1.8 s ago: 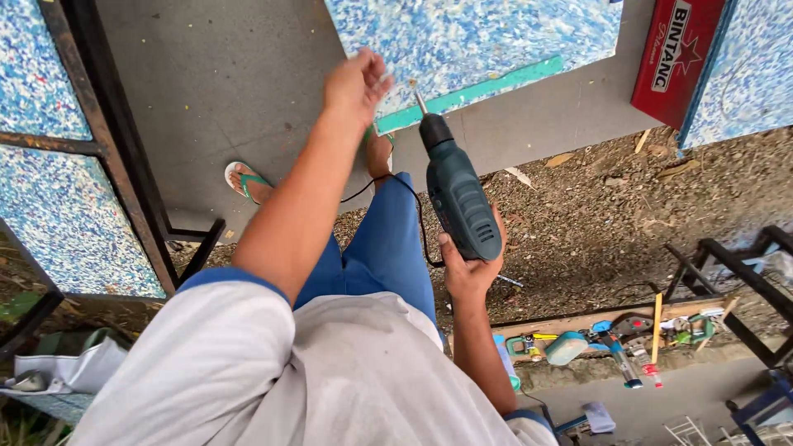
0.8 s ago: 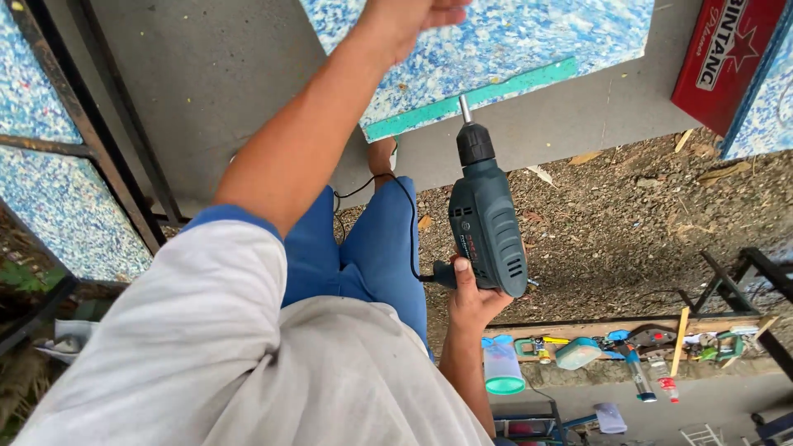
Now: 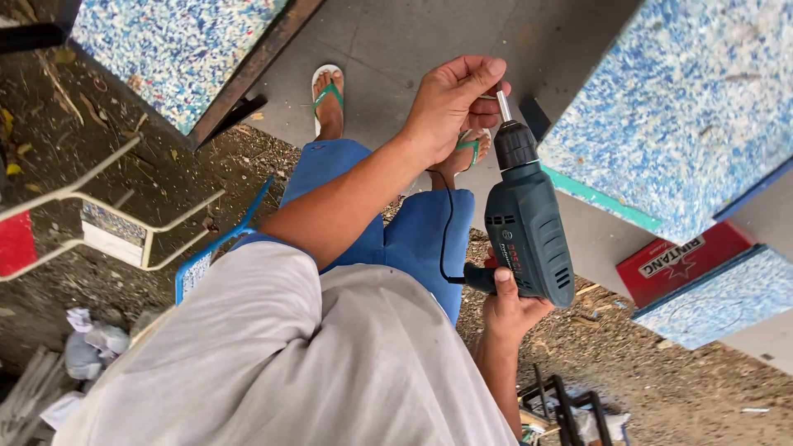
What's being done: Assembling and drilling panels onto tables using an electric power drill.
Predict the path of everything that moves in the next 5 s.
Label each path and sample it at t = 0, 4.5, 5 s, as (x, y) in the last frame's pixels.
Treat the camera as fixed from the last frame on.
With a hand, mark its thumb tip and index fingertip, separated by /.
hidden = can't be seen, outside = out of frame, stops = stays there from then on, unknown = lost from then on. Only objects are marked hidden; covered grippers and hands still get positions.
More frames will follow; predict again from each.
dark teal corded power drill: (528, 225) (151, 29) (165, 16)
blue and white speckled plastic panel: (174, 50) (174, 50) (170, 25)
small metal screw: (488, 97) (138, 27) (182, 26)
left hand: (492, 65)/(497, 70) (179, 157)/(171, 155) unknown
right hand: (503, 270)/(531, 249) (153, 66)/(149, 10) (164, 59)/outside

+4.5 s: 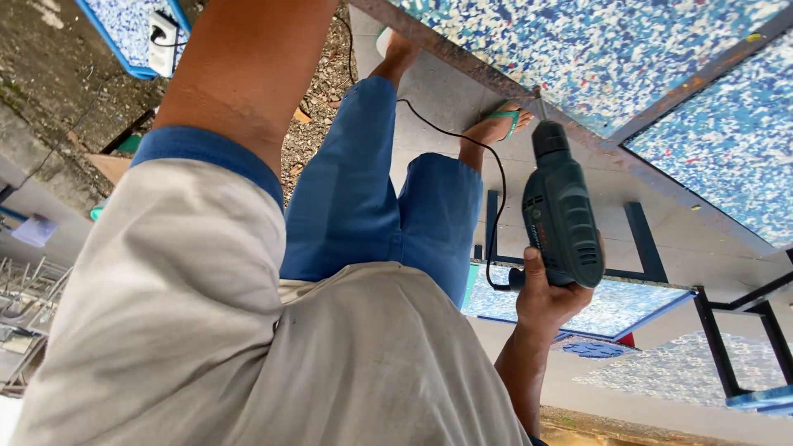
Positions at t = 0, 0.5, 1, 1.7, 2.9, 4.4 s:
dark teal corded power drill: (560, 213) (574, 217) (569, 322) (542, 333) (548, 335) (564, 326)
blue and white speckled plastic panel: (595, 47) (603, 90) (613, 141) (484, 205) (541, 259) (598, 55)
small metal screw: (538, 92) (552, 165) (562, 221) hidden (548, 251) (557, 240)
right hand: (530, 252)/(584, 233) (539, 256)/(595, 239) (544, 349)/(566, 336) (523, 357)/(545, 349) (526, 356)/(550, 349) (547, 347)/(571, 340)

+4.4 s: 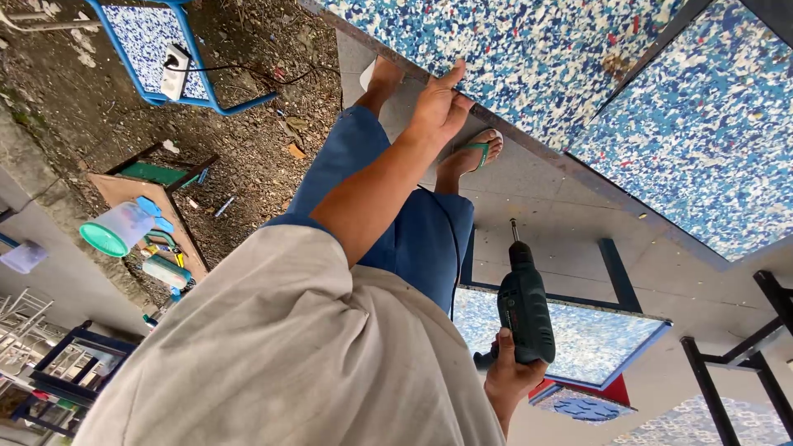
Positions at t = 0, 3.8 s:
dark teal corded power drill: (524, 310) (534, 283)
blue and white speckled plastic panel: (533, 52) (475, 80)
small metal screw: (513, 223) (545, 204)
left hand: (458, 63)/(455, 57) (462, 94)/(498, 84)
right hand: (506, 331)/(532, 327) (510, 299)/(543, 298)

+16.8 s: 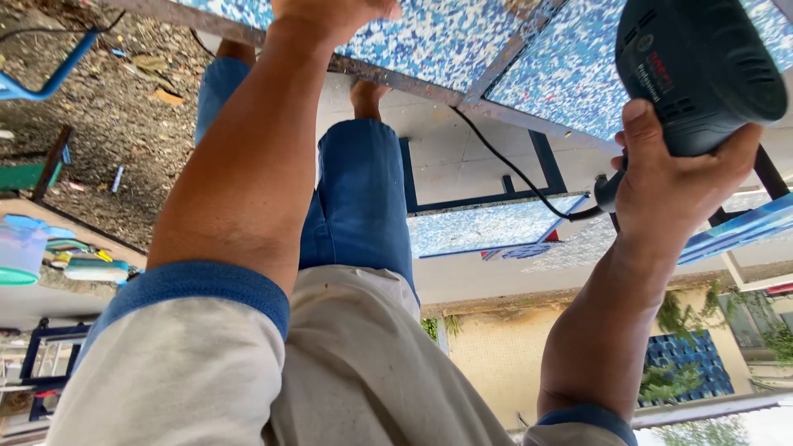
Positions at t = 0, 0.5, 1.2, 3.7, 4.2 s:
dark teal corded power drill: (694, 72) (685, 51) (703, 57) (698, 82) (614, 176)
right hand: (637, 119)/(710, 88) (622, 119)/(725, 82) (641, 118)/(751, 77) (654, 104)/(653, 98) (580, 212)/(633, 193)

